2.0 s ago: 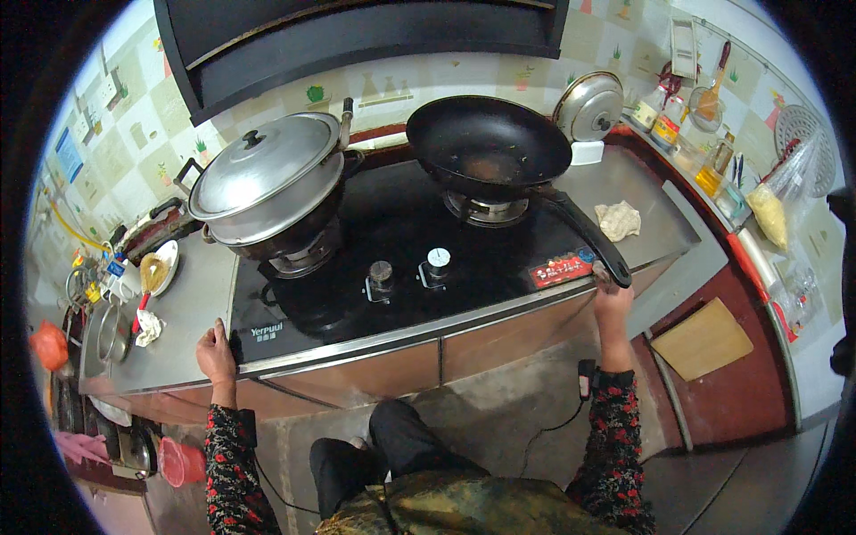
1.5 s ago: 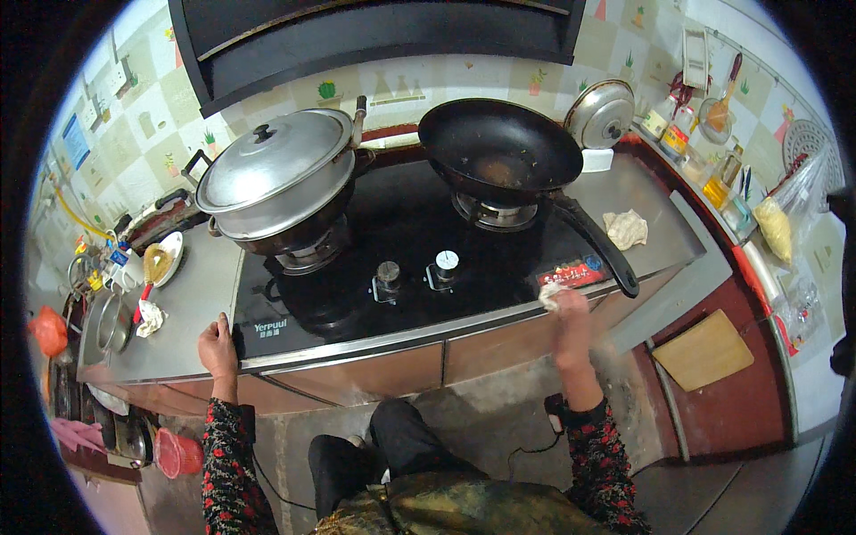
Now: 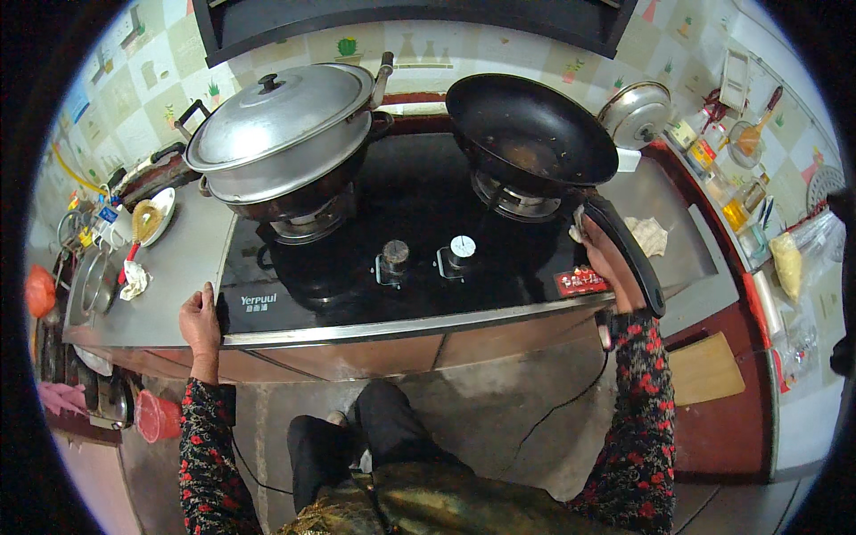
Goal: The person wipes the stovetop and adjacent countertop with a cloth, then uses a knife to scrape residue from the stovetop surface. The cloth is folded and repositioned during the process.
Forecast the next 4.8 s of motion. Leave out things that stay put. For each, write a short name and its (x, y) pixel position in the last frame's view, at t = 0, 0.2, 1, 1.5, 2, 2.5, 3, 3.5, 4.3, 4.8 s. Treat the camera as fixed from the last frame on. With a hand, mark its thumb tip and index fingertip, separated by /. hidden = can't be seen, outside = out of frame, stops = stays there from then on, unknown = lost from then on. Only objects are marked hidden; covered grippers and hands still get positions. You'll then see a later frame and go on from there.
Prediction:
off-white wiping cloth: (578, 229) (577, 220) (566, 250) (480, 220) (498, 264) (474, 296) (432, 262) (440, 293) (418, 303) (446, 293)
left hand: (207, 283)/(207, 309) (206, 283)/(207, 307) (213, 283)/(214, 307) (214, 282)/(215, 302) (219, 283)/(220, 303) stops
right hand: (583, 227)/(581, 209) (586, 223)/(585, 204) (571, 270)/(565, 250) (490, 246)/(472, 221) (509, 282)/(492, 259) (479, 320)/(465, 290) (433, 281)/(431, 260) (442, 313)/(430, 286) (421, 323)/(412, 296) (451, 317)/(440, 290)

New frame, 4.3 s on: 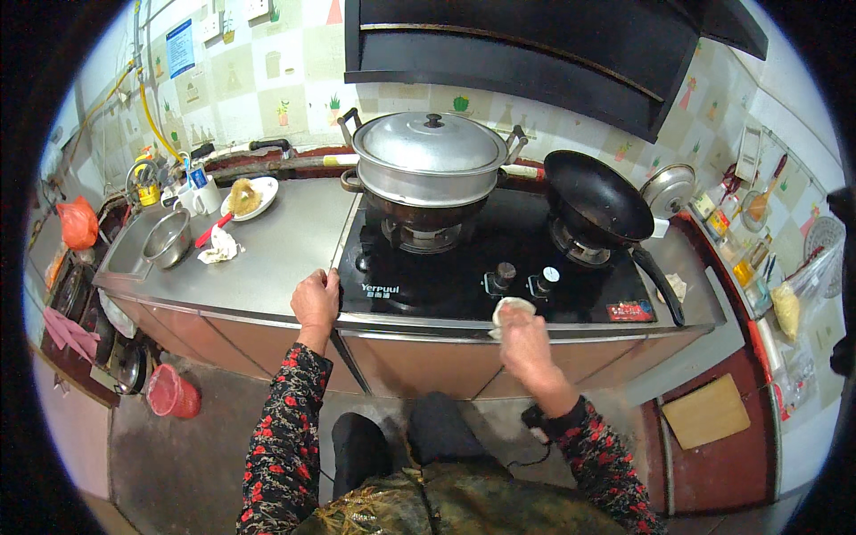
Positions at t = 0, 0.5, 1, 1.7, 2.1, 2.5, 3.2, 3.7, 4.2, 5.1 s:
off-white wiping cloth: (510, 314) (530, 310) (569, 278) (524, 277) (521, 246) (538, 268) (476, 272) (391, 297) (547, 308) (479, 246)
right hand: (510, 330)/(505, 308) (531, 329)/(525, 308) (577, 279)/(575, 264) (524, 272)/(518, 270) (522, 246)/(519, 238) (543, 267)/(542, 260) (477, 270)/(474, 264) (398, 287)/(400, 286) (547, 307)/(548, 307) (459, 267)/(464, 264)

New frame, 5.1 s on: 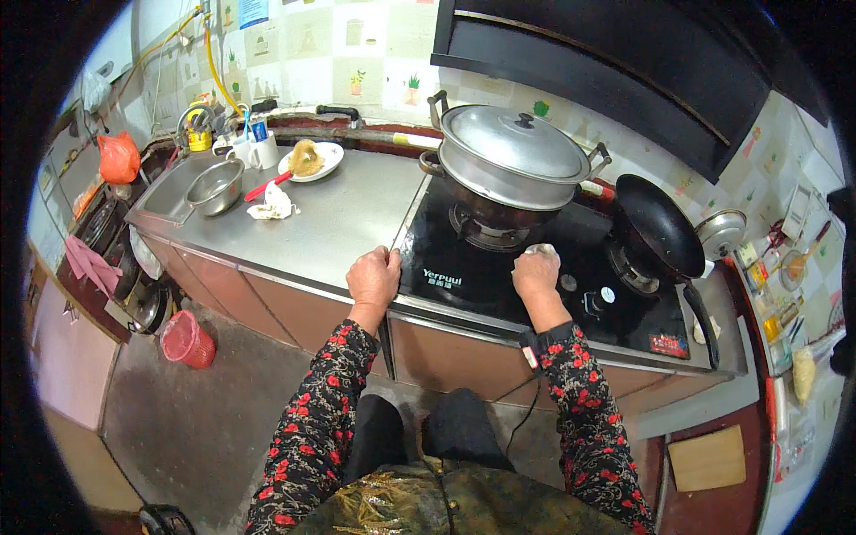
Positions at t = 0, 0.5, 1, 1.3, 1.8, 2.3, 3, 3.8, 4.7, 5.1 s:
off-white wiping cloth: (540, 253) (445, 250) (524, 280) (532, 276) (535, 265) (522, 323) (596, 334) (602, 300) (652, 315) (652, 315)
crumpled beige cloth: (706, 330) (706, 330) (706, 330) (706, 330) (706, 330) (706, 330) (706, 330) (706, 330) (702, 325) (690, 312)
left hand: (395, 252)/(386, 263) (396, 250)/(384, 264) (396, 250)/(384, 265) (393, 251)/(384, 264) (392, 250)/(382, 263) (390, 248)/(378, 263) (379, 246)/(365, 261) stops
right hand: (517, 269)/(522, 268) (446, 267)/(443, 258) (521, 295)/(522, 280) (520, 292)/(523, 285) (516, 278)/(516, 280) (547, 333)/(542, 323) (615, 348)/(612, 336) (616, 316)/(611, 309) (688, 331)/(702, 322) (678, 325)/(683, 321)

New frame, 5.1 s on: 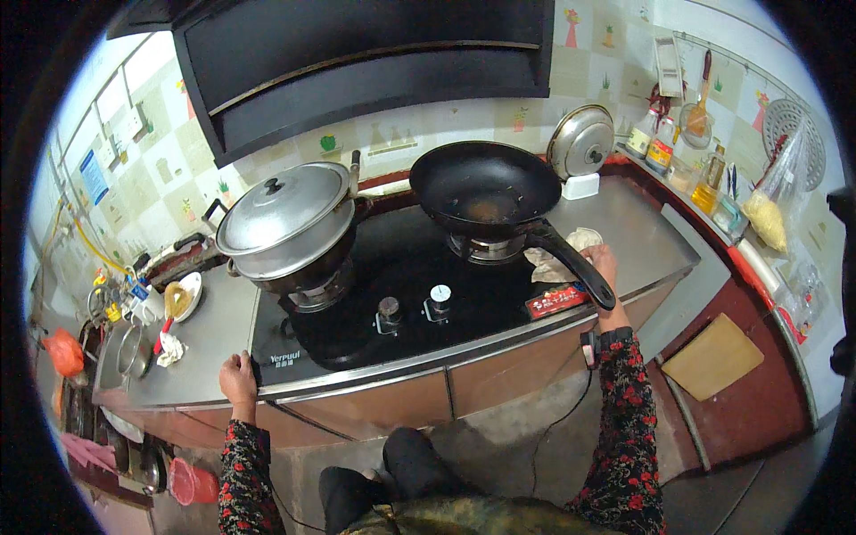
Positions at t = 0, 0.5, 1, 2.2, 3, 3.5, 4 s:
off-white wiping cloth: (548, 267) (548, 267) (505, 276) (377, 404) (355, 430) (360, 431) (371, 430)
crumpled beige cloth: (583, 243) (548, 266) stops
left hand: (242, 351)/(241, 367) (246, 351)/(245, 365) (247, 350)/(247, 364) (298, 423)/(313, 413) (302, 434)/(308, 439) (292, 440)/(296, 440) (319, 449)/(344, 448)
right hand: (579, 263)/(583, 255) (566, 268)/(569, 249) (506, 294)/(502, 284) (352, 412)/(334, 403) (349, 430)/(346, 431) (364, 418)/(346, 418) (348, 422)/(332, 422)

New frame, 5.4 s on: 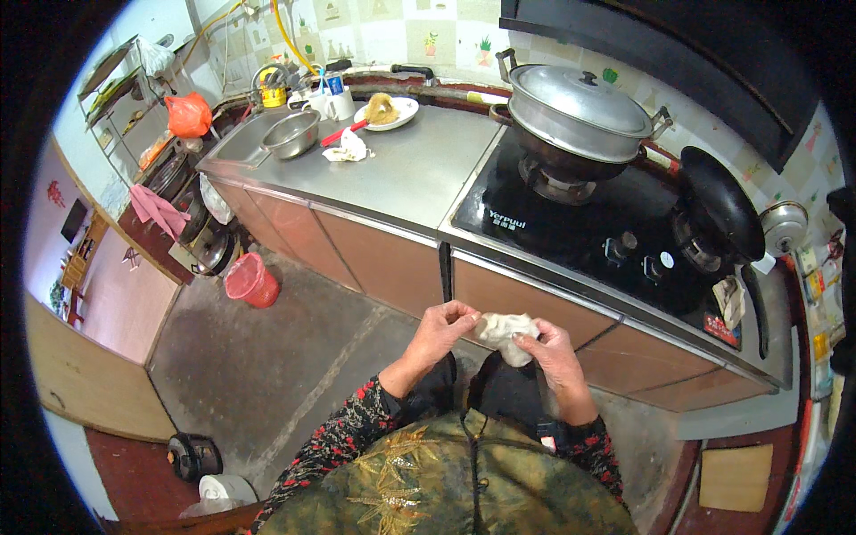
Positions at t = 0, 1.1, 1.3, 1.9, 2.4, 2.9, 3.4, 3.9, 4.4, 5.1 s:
off-white wiping cloth: (507, 334) (504, 336) (579, 314) (600, 269) (577, 263) (634, 266) (640, 281) (640, 266) (593, 275) (697, 316)
left hand: (479, 318)/(479, 320) (489, 326)/(499, 327) (465, 286)/(468, 285) (424, 172)/(418, 196) (386, 319)/(386, 297) (434, 174)/(426, 187) (438, 181)/(427, 189) stops
right hand: (514, 338)/(513, 329) (511, 350)/(515, 317) (587, 332)/(591, 314) (600, 286)/(600, 281) (582, 282)/(581, 272) (632, 281)/(633, 274) (641, 293)/(640, 287) (639, 281)/(639, 278) (594, 285)/(591, 282) (692, 316)/(693, 319)

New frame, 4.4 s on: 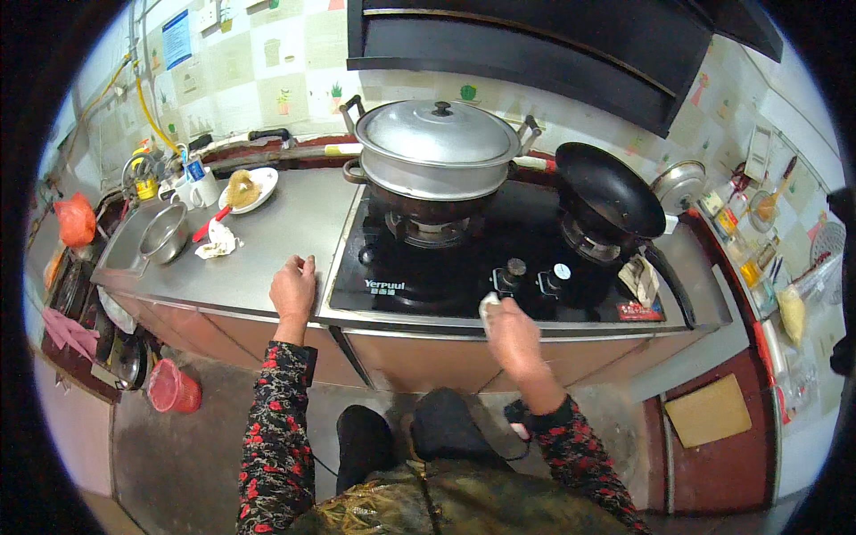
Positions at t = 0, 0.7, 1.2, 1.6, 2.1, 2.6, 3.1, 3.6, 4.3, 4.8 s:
off-white wiping cloth: (490, 309) (610, 306) (569, 295) (569, 288) (562, 299) (476, 265) (459, 286) (467, 284) (478, 265) (491, 248)
left hand: (310, 259)/(303, 269) (308, 258)/(300, 268) (308, 259)/(300, 269) (308, 259)/(300, 268) (311, 258)/(302, 269) (312, 259)/(303, 268) (321, 260)/(310, 269) (472, 281)/(466, 267) (468, 286)/(478, 269) (478, 266)/(492, 252)
right hand: (493, 319)/(489, 316) (605, 308)/(607, 311) (572, 301)/(569, 296) (569, 284)/(566, 279) (562, 301)/(561, 300) (474, 278)/(475, 279) (463, 264)/(464, 271) (571, 278)/(552, 278) (593, 284)/(596, 301) (592, 284)/(595, 299)

